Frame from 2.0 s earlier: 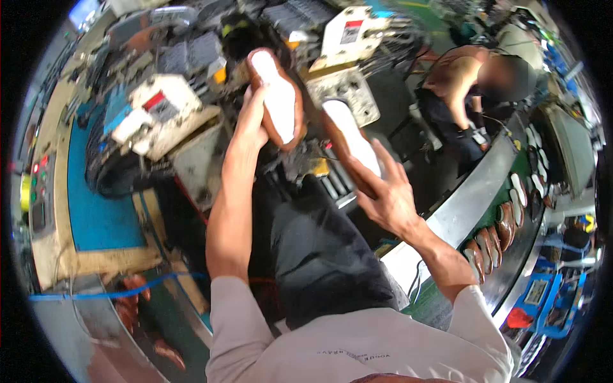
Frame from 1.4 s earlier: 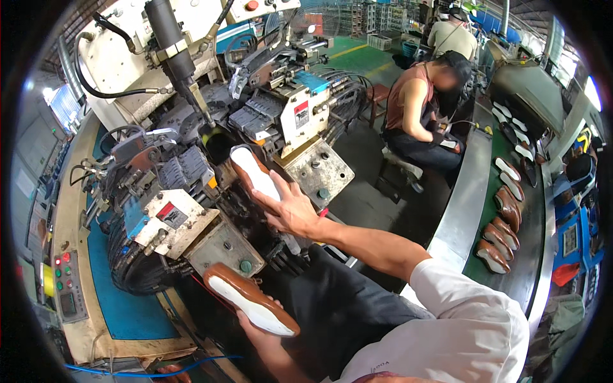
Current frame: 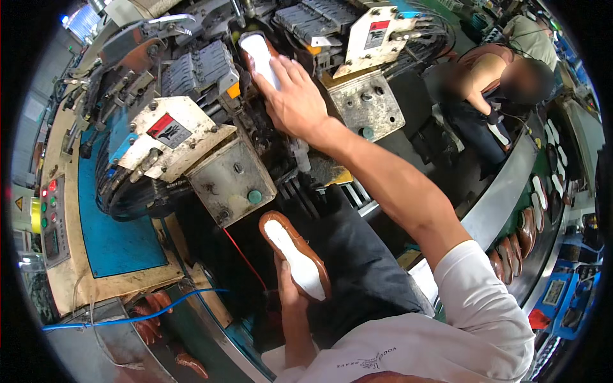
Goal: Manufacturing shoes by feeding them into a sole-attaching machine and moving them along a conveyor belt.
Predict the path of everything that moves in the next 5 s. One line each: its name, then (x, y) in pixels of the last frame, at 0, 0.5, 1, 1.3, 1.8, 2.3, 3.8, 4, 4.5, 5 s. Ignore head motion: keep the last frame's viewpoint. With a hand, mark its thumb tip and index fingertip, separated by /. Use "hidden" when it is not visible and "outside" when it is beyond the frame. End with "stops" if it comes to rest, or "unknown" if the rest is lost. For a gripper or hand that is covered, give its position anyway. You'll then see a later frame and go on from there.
brown leather shoe with white insole: (295, 257) (292, 220) (238, 306) (196, 348) (187, 359) hidden hidden hidden (185, 360) (185, 360)
brown leather shoe with white insole: (262, 65) (250, 39) hidden hidden hidden hidden hidden hidden hidden (293, 125)
brown leather shoe with white insole: (497, 266) (497, 266) hidden hidden hidden hidden (470, 279) (444, 265) (378, 300) (376, 274)
left hand: (282, 262)/(285, 246) (286, 233)/(282, 217) (238, 305)/(228, 296) (212, 348)/(191, 350) (197, 356)/(180, 348) (191, 343)/(179, 338) (455, 255)/(455, 231) (416, 255)/(421, 233) (372, 302)/(368, 273) (356, 233)/(344, 216)
right hand: (271, 99)/(258, 72) (254, 65)/(245, 43) (326, 110)/(310, 94) (387, 185)/(381, 177) (425, 197)/(424, 190) (467, 228)/(465, 222) (448, 280)/(462, 263) (411, 273)/(438, 238) (361, 282)/(377, 245) (384, 293)/(379, 262)

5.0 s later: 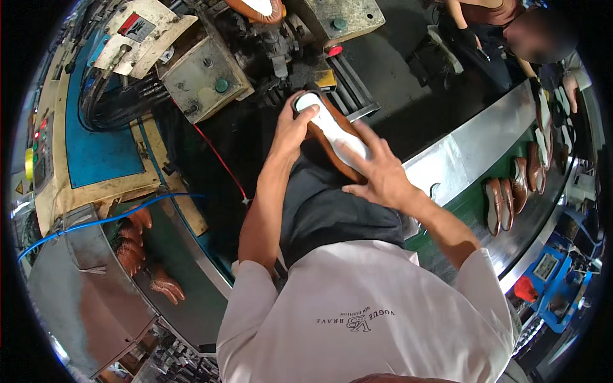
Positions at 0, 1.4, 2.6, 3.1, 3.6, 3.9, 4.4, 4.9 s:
brown leather shoe with white insole: (255, 6) (217, 132) (234, 161) (179, 264) (169, 280) hidden hidden hidden
brown leather shoe with white insole: (332, 136) outside hidden hidden hidden hidden outside outside
left hand: (323, 108)/(314, 95) (184, 145)/(224, 116) (211, 165)/(227, 159) (189, 275)/(173, 265) (172, 283)/(158, 277) (163, 278)/(150, 276) (202, 242)/(190, 234) (202, 179)/(199, 166)
right hand: (355, 182)/(346, 138) (264, 27)/(242, 2) unknown

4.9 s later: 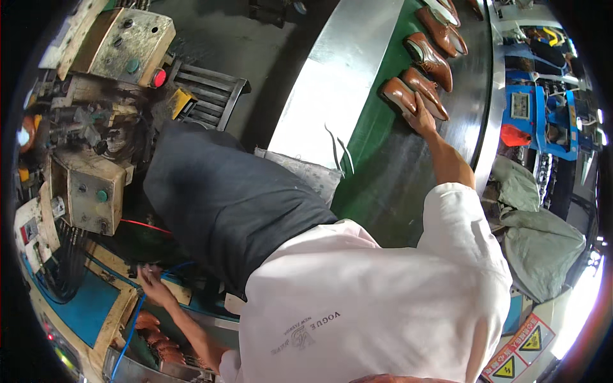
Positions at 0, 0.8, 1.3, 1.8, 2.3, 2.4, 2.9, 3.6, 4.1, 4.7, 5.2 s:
brown leather shoe with white insole: hidden hidden hidden hidden (35, 153) (27, 168) (84, 295) (100, 256) (95, 236) (184, 333) (216, 361)
brown leather shoe with white insole: (401, 100) (215, 158) (190, 174) (194, 162) (111, 82) (58, 105) (37, 146) hidden hidden hidden hidden
left hand: (149, 273)/(141, 265) (165, 122)/(165, 115) (153, 162)/(151, 155) (156, 158)/(157, 152) (43, 130)/(52, 120) (41, 139)/(50, 127) (112, 302)/(110, 253) (127, 256)/(136, 224) (125, 233)/(136, 207) (193, 328)/(190, 331) (228, 345)/(221, 346)
right hand: (404, 117)/(417, 93) (232, 177)/(223, 123) (237, 201)/(200, 196) (234, 188)/(207, 182) (146, 114)/(115, 101) (95, 121)/(67, 113) (66, 147)/(47, 142) (47, 154)/(30, 145) unknown

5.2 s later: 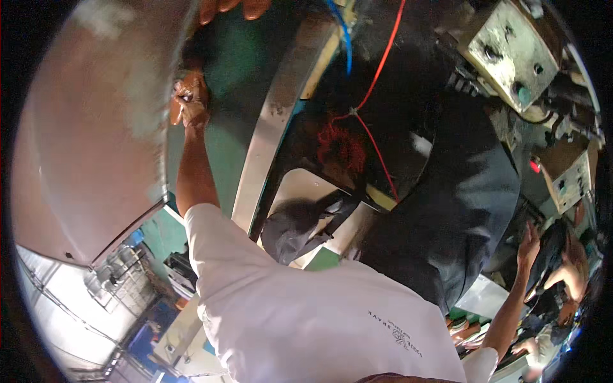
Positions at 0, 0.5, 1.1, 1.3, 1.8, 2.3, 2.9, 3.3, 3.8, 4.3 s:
brown leather shoe with white insole: (438, 344) (438, 344) (438, 344) (438, 344) (434, 343) (470, 343) (518, 303) (512, 318) (530, 296) (549, 307)
left hand: (212, 106)/(211, 95) (198, 175)/(189, 172) (245, 57)/(257, 46) outside (417, 97)/(420, 88) (504, 315)/(514, 312) (537, 266)/(548, 261) (489, 308)/(526, 301) (526, 280)/(550, 262) (574, 149)/(569, 127)
right hand: (534, 238)/(537, 230) (530, 264)/(533, 261) (417, 317)/(416, 319) (408, 321)/(407, 327) (419, 326)/(426, 337) (459, 321)/(463, 314) (491, 281)/(510, 261) (483, 260)/(518, 271) (497, 275)/(526, 257) (503, 280)/(527, 276)

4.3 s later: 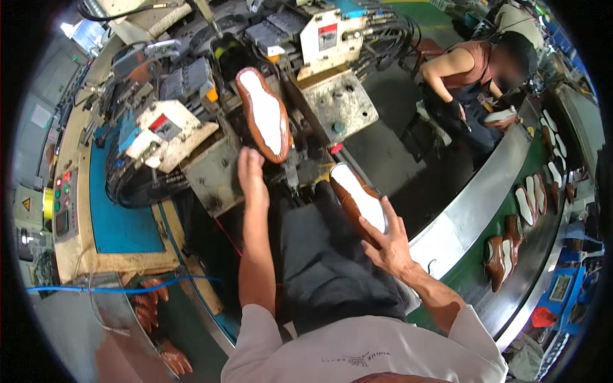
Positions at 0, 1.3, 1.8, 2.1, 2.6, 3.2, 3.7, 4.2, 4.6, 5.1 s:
brown leather shoe with white insole: (263, 115) (256, 264) (277, 250) (285, 219) (274, 225) (295, 250) (323, 264) (326, 263) (325, 264) (274, 277)
brown leather shoe with white insole: (360, 204) (253, 109) (237, 80) hidden hidden hidden hidden hidden hidden hidden
metal pliers: (432, 267) (432, 267) (432, 267) (432, 267) (432, 267) (429, 272) (427, 275) (405, 254) (323, 219) (328, 222)
left hand: (254, 159)/(251, 150) (242, 272)/(251, 255) (275, 266)/(262, 241) (282, 239)/(263, 212) (279, 232)/(252, 217) (302, 276)/(275, 246) (325, 270)/(306, 247) (331, 275)/(309, 248) (331, 275)/(308, 248) (276, 291)/(258, 268)
right hand: (361, 245)/(354, 221) (258, 150)/(248, 123) (237, 113)/(231, 88) (230, 90)/(225, 66) (232, 163)/(231, 123) (288, 236)/(287, 207) (422, 260)/(440, 250) (401, 257)/(399, 252) (345, 220)/(346, 213) (358, 226)/(359, 219)

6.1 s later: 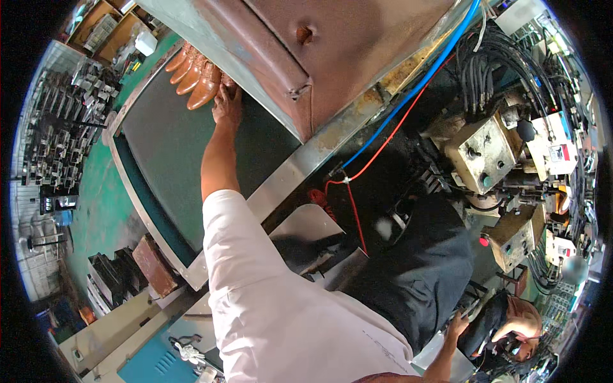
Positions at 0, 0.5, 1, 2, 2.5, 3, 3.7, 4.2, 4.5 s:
brown leather shoe with white insole: hidden hidden outside (514, 362) (515, 328) (529, 330) (526, 309) (561, 283) (590, 247)
metal pliers: (469, 310) (421, 359) (419, 345) stops
left hand: (238, 106)/(242, 87) (250, 134)/(253, 114) (272, 170)/(274, 157) (499, 303)/(495, 306) (481, 316)/(507, 297) (490, 304)/(504, 288) (482, 255)/(479, 251) (553, 208)/(548, 202) (535, 198)/(531, 203)
right hand: (460, 313)/(459, 313) (416, 339)/(412, 342) (385, 378)/outside (458, 327)/(446, 316) (454, 298)/(479, 298) (450, 302)/(473, 289) (445, 312)/(464, 295) (511, 295)/(530, 282) (542, 234)/(559, 222)

